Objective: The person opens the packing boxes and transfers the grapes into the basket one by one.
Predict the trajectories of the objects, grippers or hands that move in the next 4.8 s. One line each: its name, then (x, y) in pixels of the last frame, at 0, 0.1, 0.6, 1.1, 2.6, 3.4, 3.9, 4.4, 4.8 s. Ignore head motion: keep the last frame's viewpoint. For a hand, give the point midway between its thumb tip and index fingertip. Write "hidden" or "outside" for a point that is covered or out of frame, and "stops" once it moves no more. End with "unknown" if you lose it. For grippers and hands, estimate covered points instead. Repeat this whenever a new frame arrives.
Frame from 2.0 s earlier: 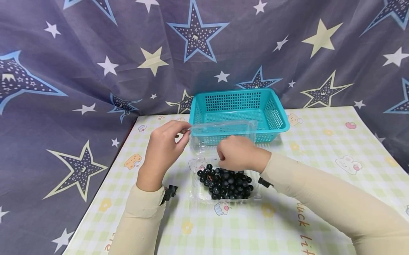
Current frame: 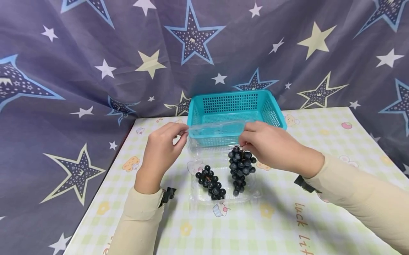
large bunch of dark grapes: (241, 168) (242, 167) (246, 161) (253, 156) (278, 134) (280, 119) (280, 113) (278, 105) (274, 103)
right hand: (238, 147) (239, 147) (244, 142) (254, 137) (281, 113) (284, 96) (284, 87) (280, 77) (275, 78)

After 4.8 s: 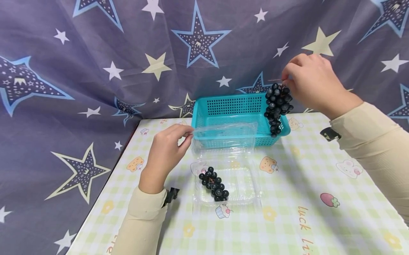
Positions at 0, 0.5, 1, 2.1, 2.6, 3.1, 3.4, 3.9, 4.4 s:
large bunch of dark grapes: (278, 106) (272, 111) (268, 115) (266, 120) (263, 122) (258, 126) (256, 127) stops
right hand: (280, 81) (275, 91) (269, 97) (264, 108) (262, 110) (259, 114) (257, 117) stops

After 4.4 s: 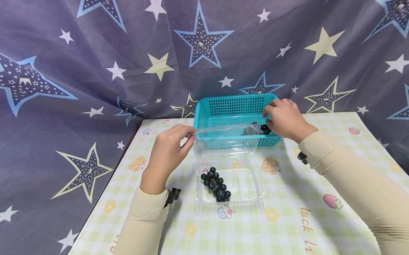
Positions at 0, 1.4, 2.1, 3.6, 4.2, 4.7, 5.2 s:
right hand: (260, 119) (271, 118) (274, 124) (234, 158) (220, 181) (215, 192) (217, 189)

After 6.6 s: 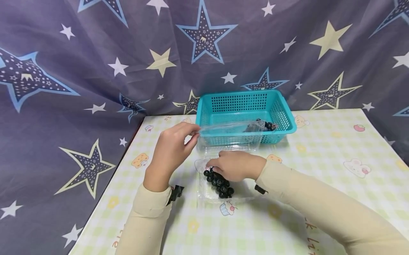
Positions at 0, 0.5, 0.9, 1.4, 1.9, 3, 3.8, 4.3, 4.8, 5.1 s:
small bunch of dark grapes: (219, 182) (222, 183) (225, 183) (226, 183) (229, 182) (237, 180) (246, 172) (252, 170) (257, 166) (260, 165)
right hand: (205, 169) (212, 167) (217, 166) (219, 167) (224, 166) (234, 165) (244, 160) (249, 159) (253, 155) (256, 153)

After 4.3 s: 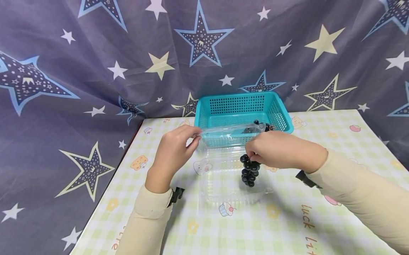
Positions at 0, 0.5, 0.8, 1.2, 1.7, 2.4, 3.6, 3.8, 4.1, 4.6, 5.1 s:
small bunch of dark grapes: (250, 170) (255, 165) (258, 164) (261, 163) (266, 159) (273, 154) (281, 140) (282, 140) (282, 135) (286, 128) (287, 125)
right hand: (247, 159) (251, 155) (254, 153) (257, 151) (262, 149) (270, 143) (278, 129) (279, 127) (279, 122) (283, 115) (283, 111)

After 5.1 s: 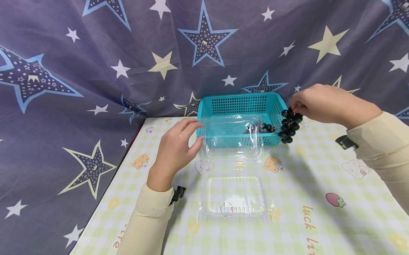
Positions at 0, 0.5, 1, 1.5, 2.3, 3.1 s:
small bunch of dark grapes: (290, 125) (293, 120) (291, 112) (290, 113) (282, 117) (277, 123)
left hand: (197, 131) (198, 137) (199, 142) (199, 143) (196, 140) (195, 141)
right hand: (286, 112) (290, 105) (292, 97) (290, 99) (280, 106) (274, 114)

